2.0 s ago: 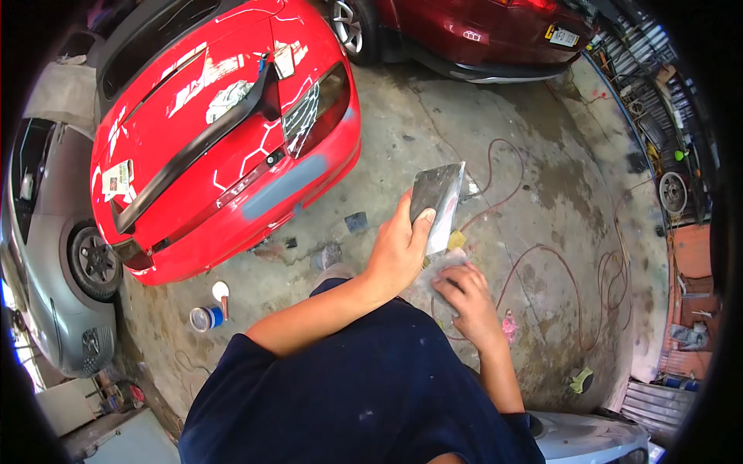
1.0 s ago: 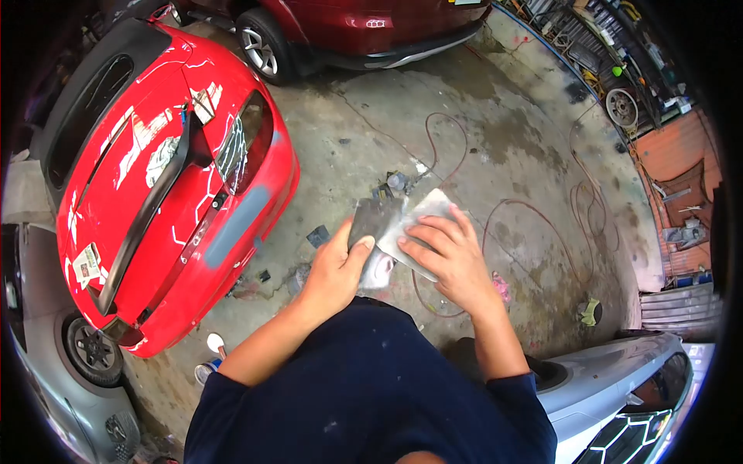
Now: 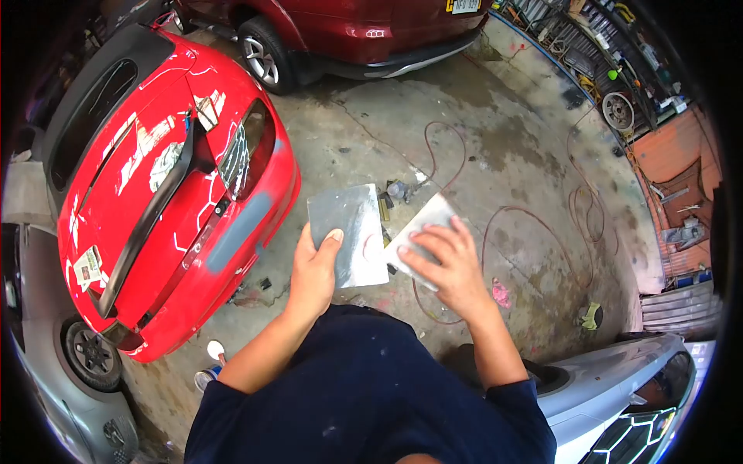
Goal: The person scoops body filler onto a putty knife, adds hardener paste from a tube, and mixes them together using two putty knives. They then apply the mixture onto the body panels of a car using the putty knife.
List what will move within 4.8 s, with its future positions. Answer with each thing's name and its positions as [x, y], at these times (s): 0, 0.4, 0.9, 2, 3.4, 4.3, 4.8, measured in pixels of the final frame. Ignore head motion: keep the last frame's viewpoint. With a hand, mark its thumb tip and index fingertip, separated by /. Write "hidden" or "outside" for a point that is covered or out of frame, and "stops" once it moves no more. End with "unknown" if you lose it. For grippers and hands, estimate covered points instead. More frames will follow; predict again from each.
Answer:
dark metal putty knife with pink filler: [348, 235] [362, 224] [351, 222] [340, 198] [301, 288] [306, 292] [293, 262]
pale dusty metal putty knife: [424, 240] [396, 246] [393, 248] [399, 243] [314, 256] [329, 270] [309, 250]
left hand: [341, 228]/[339, 211] [356, 230]/[353, 211] [342, 217]/[344, 204] [327, 203]/[328, 193] [295, 289]/[296, 288] [304, 294]/[301, 292] [291, 264]/[290, 264]
right hand: [420, 271]/[397, 256] [408, 281]/[381, 263] [400, 286]/[381, 262] [398, 268]/[384, 242] [310, 251]/[306, 247] [325, 264]/[320, 263] [321, 258]/[299, 251]

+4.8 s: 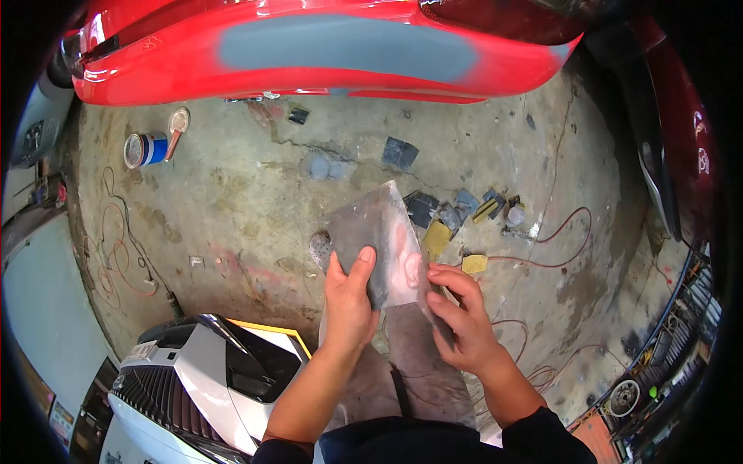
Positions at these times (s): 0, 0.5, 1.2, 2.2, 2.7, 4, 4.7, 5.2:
dark metal putty knife with pink filler: [375, 245] [411, 303] [308, 319] [304, 326] [303, 323] [299, 326] [289, 329] [285, 333]
pale dusty metal putty knife: [433, 296] [462, 228] [300, 263] [299, 271] [298, 268] [293, 270] [282, 277] [277, 284]
left hand: [367, 247]/[365, 232] [402, 309]/[392, 283] [297, 328]/[295, 307] [296, 334]/[294, 314] [293, 331]/[292, 311] [292, 334]/[287, 313] [278, 337]/[278, 318] [273, 341]/[274, 324]
right hand: [425, 322]/[423, 297] [488, 227]/[469, 209] [353, 22]/[326, 72] [343, 45]/[332, 80] [349, 33]/[332, 76] [333, 73]/[346, 38] [349, 82]/[356, 32] [350, 47]/[343, 71]

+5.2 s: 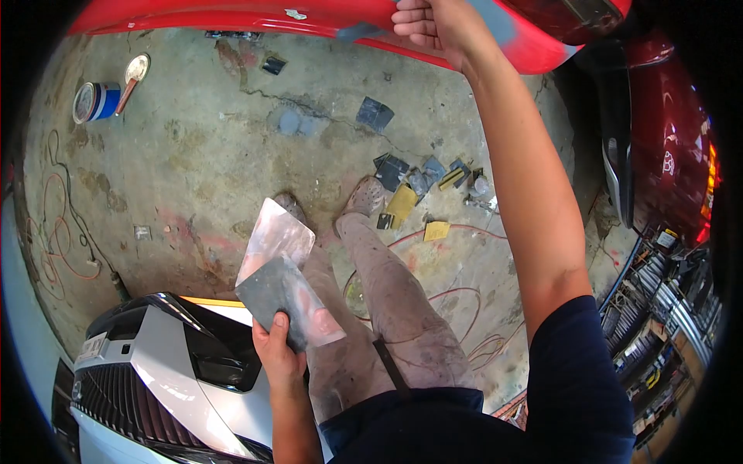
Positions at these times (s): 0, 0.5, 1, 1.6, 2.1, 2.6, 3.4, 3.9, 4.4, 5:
dark metal putty knife with pink filler: [289, 303] [290, 305] [290, 303] [296, 302] [304, 299] [463, 390] outside outside hidden hidden
pale dusty metal putty knife: [276, 240] [277, 240] [277, 238] [282, 236] [292, 229] [493, 290] outside outside outside outside
left hand: [278, 314]/[271, 292] [280, 316]/[270, 291] [281, 315]/[270, 288] [287, 315]/[275, 288] [296, 313]/[283, 286] [460, 406]/[449, 373] unknown
right hand: outside/[404, 7] outside/[404, 1] outside/[404, 2] outside [418, 1]/outside [430, 318]/[428, 302] unknown

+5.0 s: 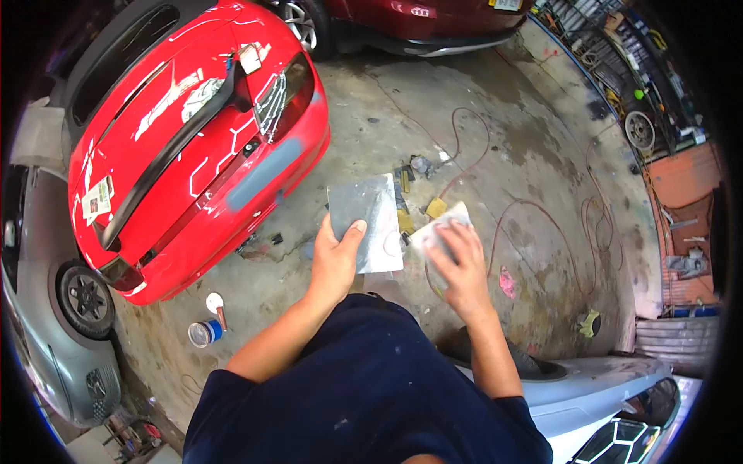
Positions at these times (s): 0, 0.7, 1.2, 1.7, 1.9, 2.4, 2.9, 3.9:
dark metal putty knife with pink filler: [366, 223] [371, 195] [370, 215] [362, 208] [373, 214] [377, 207] [363, 213] [331, 136]
pale dusty metal putty knife: [442, 233] [397, 265] [424, 252] [445, 259] [401, 275] [406, 239] [390, 266] [366, 194]
left hand: [360, 222]/[355, 207] [366, 199]/[362, 185] [365, 213]/[367, 206] [353, 202]/[359, 196] [367, 211]/[366, 199] [372, 218]/[366, 205] [356, 210]/[354, 197] [328, 154]/[331, 150]
right hand: [442, 273]/[419, 247] [417, 292]/[389, 270] [428, 279]/[418, 242] [440, 282]/[452, 249] [405, 284]/[395, 254] [422, 271]/[391, 246] [396, 287]/[376, 261] [386, 207]/[353, 175]

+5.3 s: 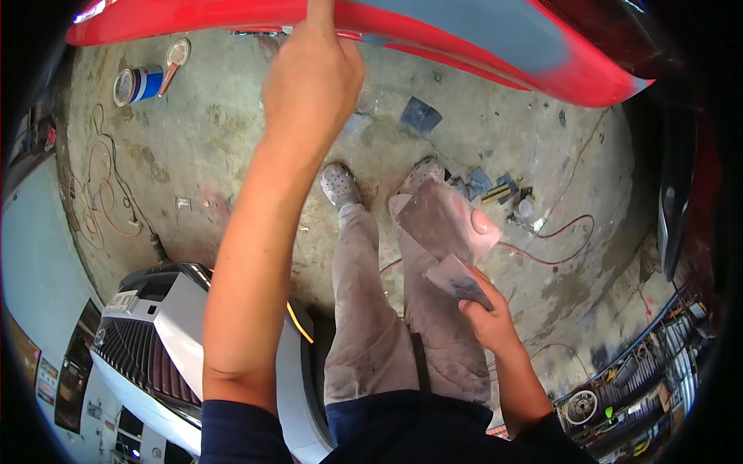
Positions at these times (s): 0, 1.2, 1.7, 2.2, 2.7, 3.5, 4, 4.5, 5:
dark metal putty knife with pink filler: [448, 223] [473, 221] [485, 221] [485, 219] [483, 219] [501, 328] outside outside outside
pale dusty metal putty knife: [459, 283] [483, 282] [492, 279] [493, 278] [491, 277] [486, 396] outside outside outside
left hand: [334, 38]/outside [384, 26]/outside [469, 72]/[437, 0] [412, 38]/outside [388, 49]/outside [326, 301]/[305, 262] outside outside outside
right hand: [465, 306]/[458, 265] [488, 306]/[482, 264] [496, 302]/[494, 263] [498, 300]/[497, 262] [497, 299]/[496, 260] [498, 415]/[487, 379] outside outside outside

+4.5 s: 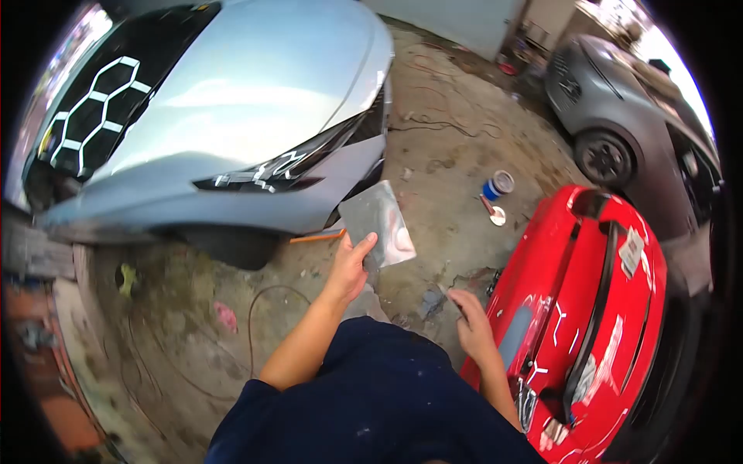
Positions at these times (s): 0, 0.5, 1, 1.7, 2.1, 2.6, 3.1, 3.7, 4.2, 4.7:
dark metal putty knife with pink filler: [377, 225] [309, 303] [198, 330] [121, 344] [91, 326] [75, 317] [49, 313] [41, 259] [52, 222] [55, 217]
pale dusty metal putty knife: [453, 302] [349, 304] [216, 342] [122, 317] [95, 302] [74, 306] [51, 295] [56, 250] [56, 224] [73, 208]
left hand: [369, 232]/[373, 220] [302, 312]/[304, 298] [193, 337]/[196, 328] [117, 348]/[122, 341] [89, 329]/[92, 328] [73, 318]/[76, 317] [49, 316]/[50, 316] [39, 263]/[39, 261] [49, 224]/[52, 217] [52, 220]/[55, 213]
right hand: [464, 322]/[451, 294] [367, 318]/[337, 314] [245, 360]/[208, 358] [116, 314]/[121, 306] [91, 298]/[94, 298] [81, 307]/[69, 311] [55, 299]/[49, 302] [54, 247]/[58, 247] [53, 232]/[59, 221] [73, 216]/[72, 207]

